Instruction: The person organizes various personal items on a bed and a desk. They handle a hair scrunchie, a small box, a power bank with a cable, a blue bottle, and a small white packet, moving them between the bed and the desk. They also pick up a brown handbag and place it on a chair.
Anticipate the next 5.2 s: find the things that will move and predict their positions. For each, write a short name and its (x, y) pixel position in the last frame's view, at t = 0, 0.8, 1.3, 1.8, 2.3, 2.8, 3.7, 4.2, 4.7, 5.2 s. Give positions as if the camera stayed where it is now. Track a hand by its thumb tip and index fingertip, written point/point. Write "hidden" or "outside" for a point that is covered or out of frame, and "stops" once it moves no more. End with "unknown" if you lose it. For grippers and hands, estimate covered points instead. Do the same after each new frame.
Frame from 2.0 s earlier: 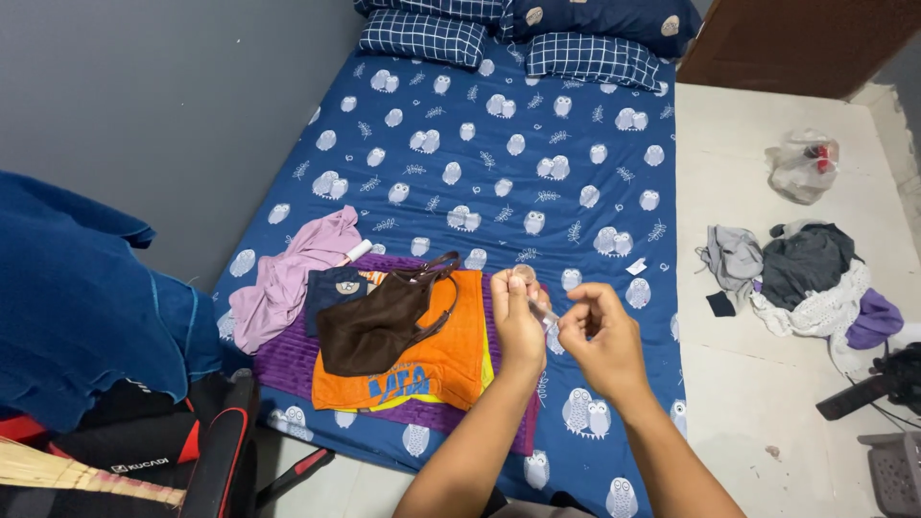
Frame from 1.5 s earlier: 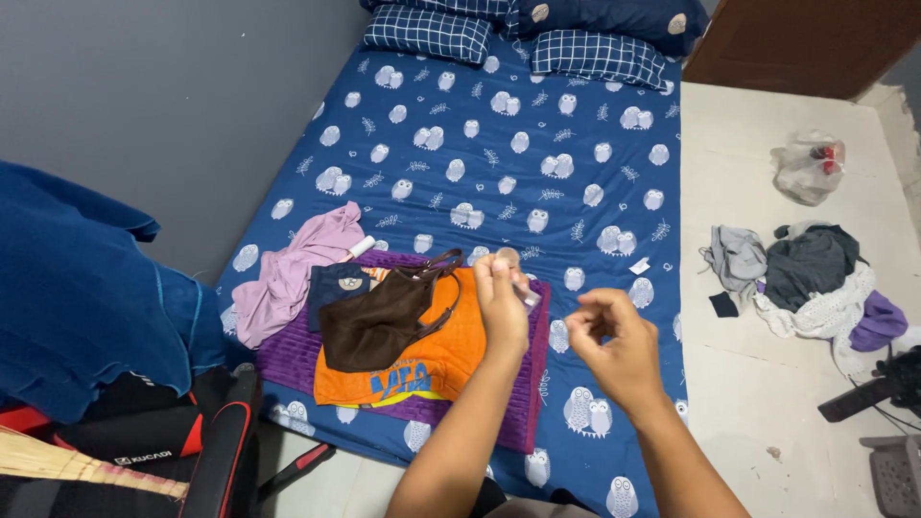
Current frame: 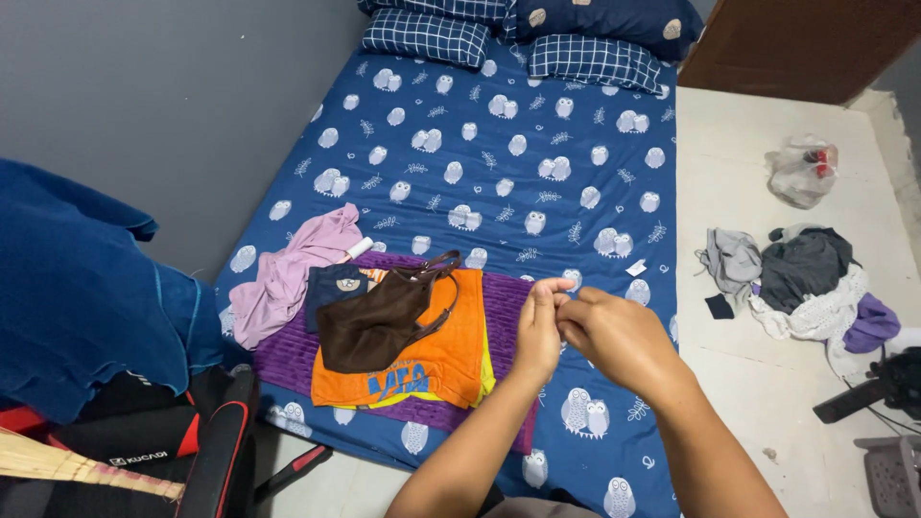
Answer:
silver nail clipper: (562, 325) (554, 307) (610, 311) (404, 373) outside outside hidden hidden hidden hidden
left hand: (536, 286)/(567, 285) (510, 274)/(556, 271) (603, 324)/(600, 306) (406, 379)/(402, 372) outside outside outside outside outside outside
right hand: (566, 327)/(571, 332) (578, 338)/(566, 318) (618, 319)/(614, 311) (473, 353)/(469, 352) outside outside unknown

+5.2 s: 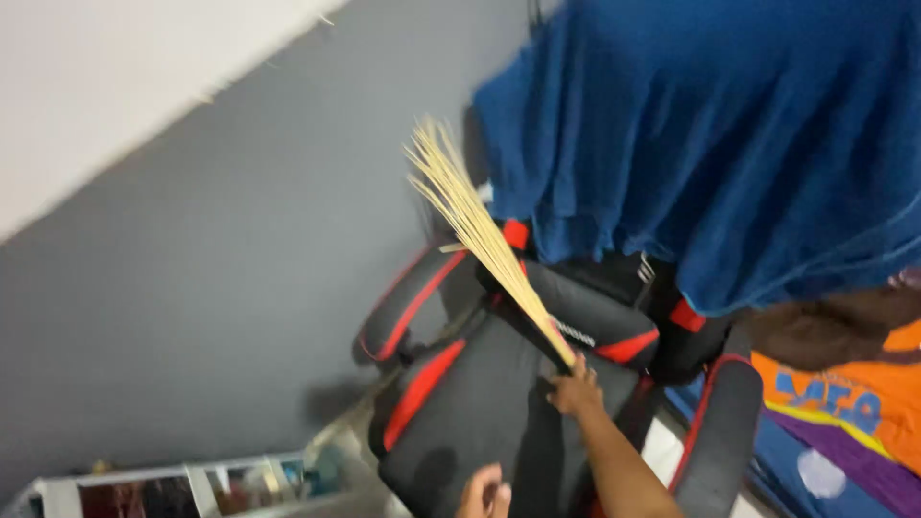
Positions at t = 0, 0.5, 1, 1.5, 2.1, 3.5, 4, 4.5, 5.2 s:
straw hand broom: (492, 248) (492, 248) (508, 243) (516, 260) (680, 59) outside outside outside outside
left hand: (503, 485)/(497, 466) (627, 428)/(617, 424) (599, 379)/(591, 391) (579, 343)/(566, 332) (764, 207)/(725, 195) outside outside outside outside
right hand: (548, 399)/(546, 377) (646, 478)/(629, 446) (653, 451)/(637, 423) (641, 443)/(633, 419) (778, 387)/(778, 346) outside outside outside outside

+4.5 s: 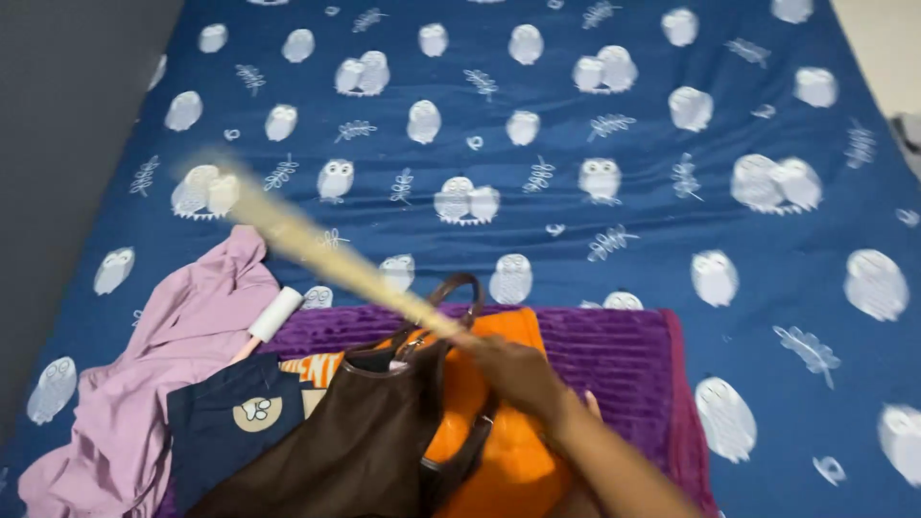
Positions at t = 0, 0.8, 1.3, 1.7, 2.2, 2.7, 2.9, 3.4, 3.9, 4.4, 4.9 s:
straw hand broom: (331, 262) (460, 257) (662, 292) outside outside outside outside (807, 433) outside outside (33, 169)
purple ribbed towel: (612, 388) (612, 388) (612, 388) (612, 388) (502, 385) (592, 471) (619, 452) stops
left hand: (624, 461)/(575, 398) (624, 461)/(569, 386) (621, 458)/(569, 389) outside outside outside outside outside outside outside outside
right hand: (495, 351)/(475, 331) (609, 352)/(586, 340) (736, 452)/(727, 430) outside outside outside outside outside outside outside unknown

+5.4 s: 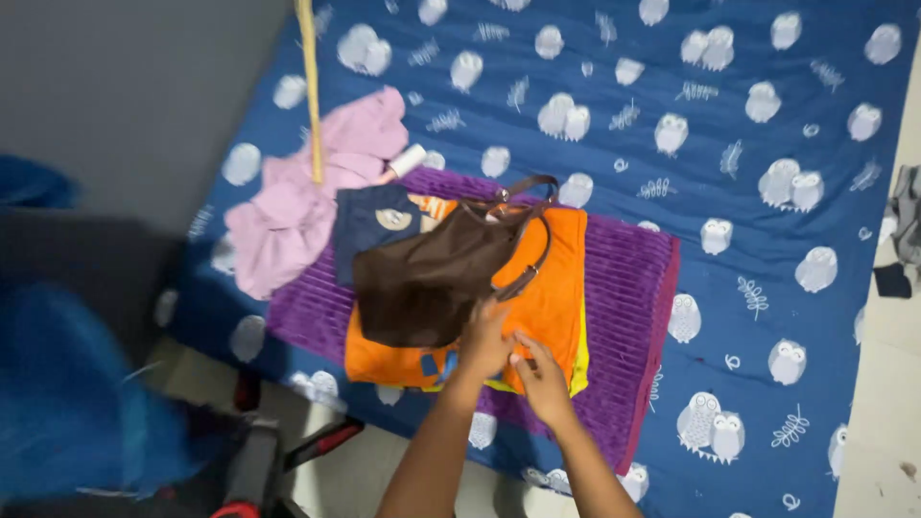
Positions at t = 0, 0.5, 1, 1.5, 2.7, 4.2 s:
brown handbag: (429, 281) (438, 293) (412, 315) (428, 314) (417, 388) hidden
left hand: (514, 331)/(507, 305) (499, 307)/(490, 310) (449, 301)/(413, 262) (382, 313)/(346, 314) (340, 384)/(274, 298) unknown
right hand: (515, 355)/(515, 334) (531, 303)/(545, 306) (420, 330)/(425, 316) (504, 270)/(504, 265) (436, 429)/(434, 405) unknown

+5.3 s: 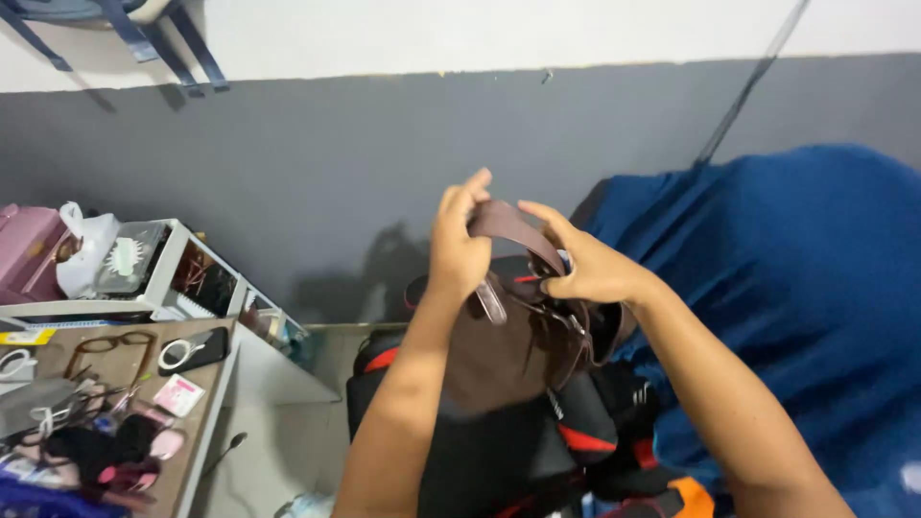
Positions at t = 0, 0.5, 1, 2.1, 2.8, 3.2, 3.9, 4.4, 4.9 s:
brown handbag: (511, 338) (559, 280) (746, 254) (742, 266) (642, 295) hidden hidden hidden hidden
black power bank with white ring: (191, 351) (191, 351) (191, 351) (191, 351) (191, 351) (191, 351) (191, 351) (218, 351) (202, 353)
left hand: (484, 227)/(482, 174) (542, 190)/(539, 141) (675, 368)/(686, 299) (677, 338)/(659, 281) (466, 457)/(449, 390) outside/(186, 509) (197, 420)/(184, 399) (96, 396)/(76, 392) (201, 359)/(168, 356)
right hand: (548, 281)/(522, 208) (588, 221)/(566, 158) unknown

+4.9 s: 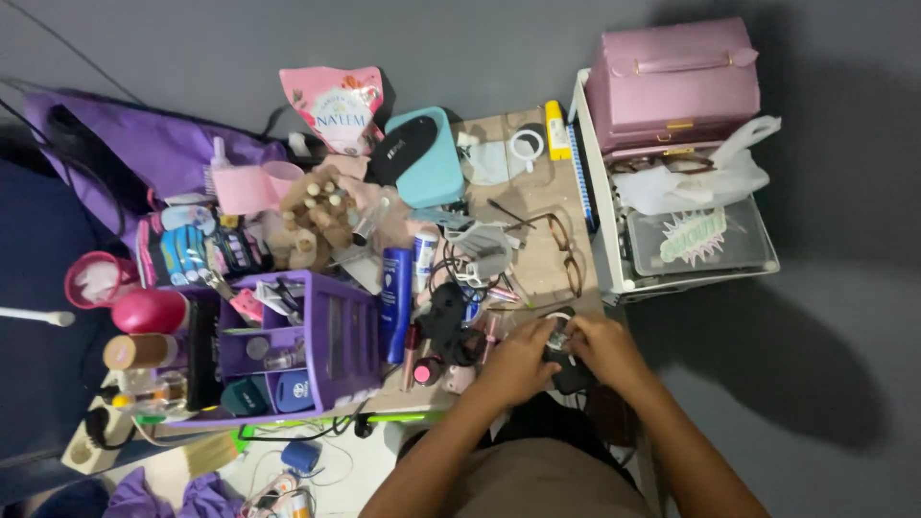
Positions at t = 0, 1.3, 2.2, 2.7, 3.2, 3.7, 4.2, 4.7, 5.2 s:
purple drawer organizer: (259, 350) (259, 350) (251, 346) (298, 317) (298, 326) (274, 336) (271, 336) (270, 338) (286, 343)
left hand: (556, 367)/(555, 320) outside/(366, 484) (135, 318)/(157, 281) unknown
right hand: (570, 347)/(569, 336) (467, 368)/(480, 363) (266, 345)/(266, 323) (281, 353)/(325, 309) (306, 342)/(342, 310) (323, 352)/(348, 320) (320, 355)/(347, 322) (322, 356)/(351, 323) (340, 356)/(367, 322)

